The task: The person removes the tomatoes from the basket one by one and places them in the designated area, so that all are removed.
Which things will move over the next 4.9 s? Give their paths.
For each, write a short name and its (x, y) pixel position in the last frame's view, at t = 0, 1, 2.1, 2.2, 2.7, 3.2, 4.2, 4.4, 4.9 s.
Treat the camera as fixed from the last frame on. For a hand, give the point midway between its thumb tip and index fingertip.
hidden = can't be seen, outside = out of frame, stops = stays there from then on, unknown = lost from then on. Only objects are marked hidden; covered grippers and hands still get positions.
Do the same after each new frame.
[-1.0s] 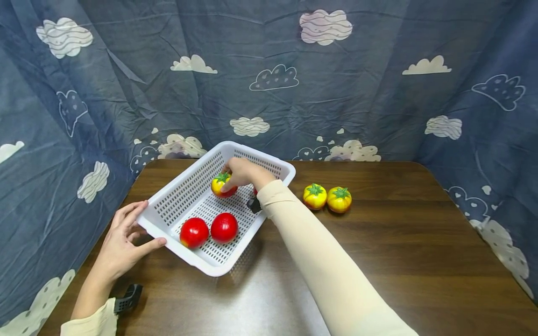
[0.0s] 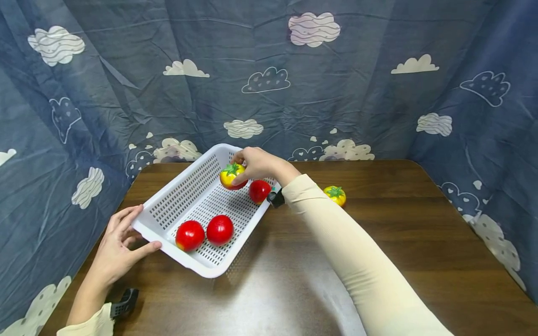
red and yellow tomato: (234, 176) (256, 167) (294, 167) (297, 169) (313, 173) (332, 179) (358, 194) (361, 197) (361, 203)
right hand: (240, 174) (263, 166) (302, 165) (305, 166) (320, 171) (339, 176) (366, 191) (368, 194) (369, 200)

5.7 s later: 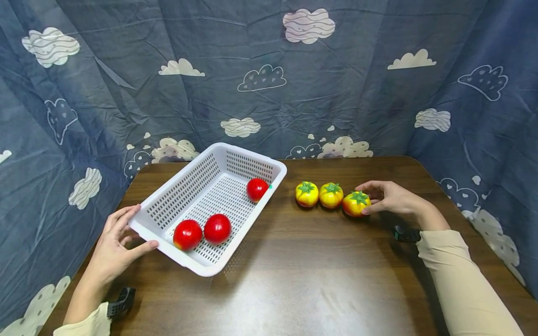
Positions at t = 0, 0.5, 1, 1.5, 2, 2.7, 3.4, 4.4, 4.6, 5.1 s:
right hand: (364, 200) (365, 199) (366, 197) (364, 184) (350, 170) (310, 162) (266, 168) (249, 184) (250, 185) (257, 189)

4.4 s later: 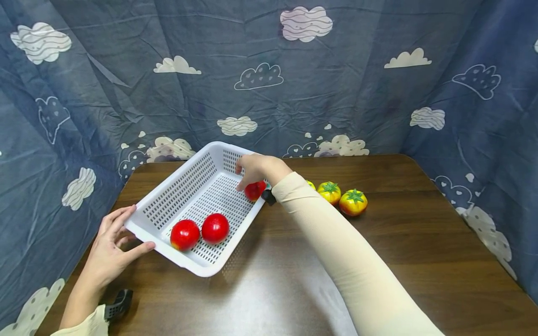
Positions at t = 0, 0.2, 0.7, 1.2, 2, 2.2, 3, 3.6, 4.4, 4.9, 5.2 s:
red and yellow tomato: (255, 189) (255, 189) (256, 189) (255, 190) (254, 189) (254, 189) (247, 190) (242, 184) (249, 171) (269, 172) (280, 174)
right hand: (246, 183) (248, 185) (255, 188) (259, 192) (262, 187) (261, 188) (251, 190) (248, 182) (256, 169) (279, 171) (292, 173)

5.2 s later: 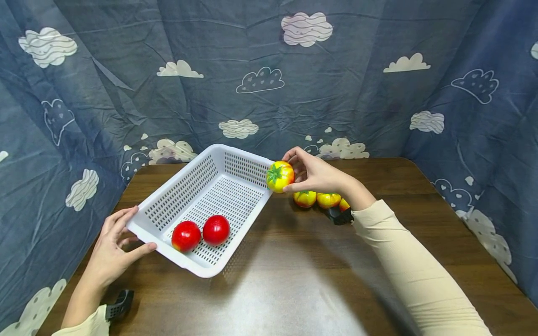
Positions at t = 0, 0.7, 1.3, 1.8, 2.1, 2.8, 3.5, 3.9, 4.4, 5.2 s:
red and yellow tomato: (281, 176) (298, 192) (303, 209) (305, 218) (304, 221) stops
right hand: (292, 175) (309, 191) (315, 209) (315, 217) (314, 221) (313, 222) (316, 222) stops

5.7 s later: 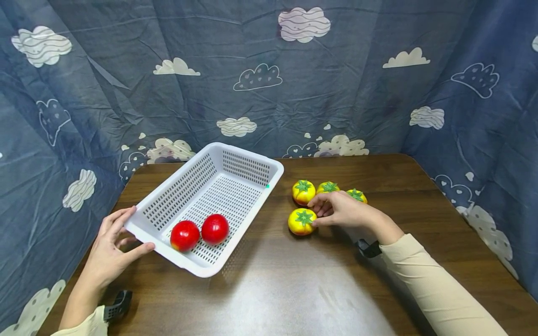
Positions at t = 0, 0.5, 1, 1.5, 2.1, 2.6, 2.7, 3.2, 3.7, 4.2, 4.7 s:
red and yellow tomato: (215, 229) (215, 229) (215, 229) (215, 229) (215, 229) (214, 227) (216, 224) (220, 220) (222, 219) (221, 216) (224, 207)
right hand: (317, 217) (313, 196) (276, 186) (237, 200) (214, 220) (215, 225) (216, 226) (225, 221) (226, 217) (226, 217) (230, 205)

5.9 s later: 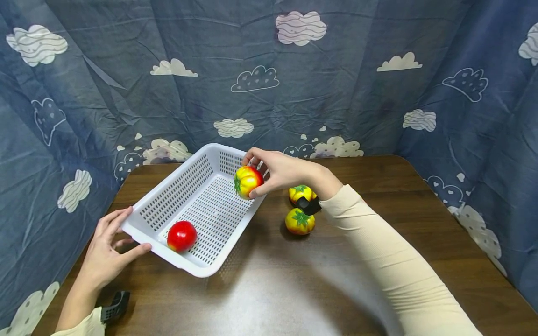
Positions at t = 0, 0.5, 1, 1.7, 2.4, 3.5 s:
red and yellow tomato: (249, 182) (268, 183) (288, 187) (308, 193) (324, 200) (328, 214)
right hand: (255, 180) (274, 183) (295, 187) (317, 192) (333, 198) (340, 213)

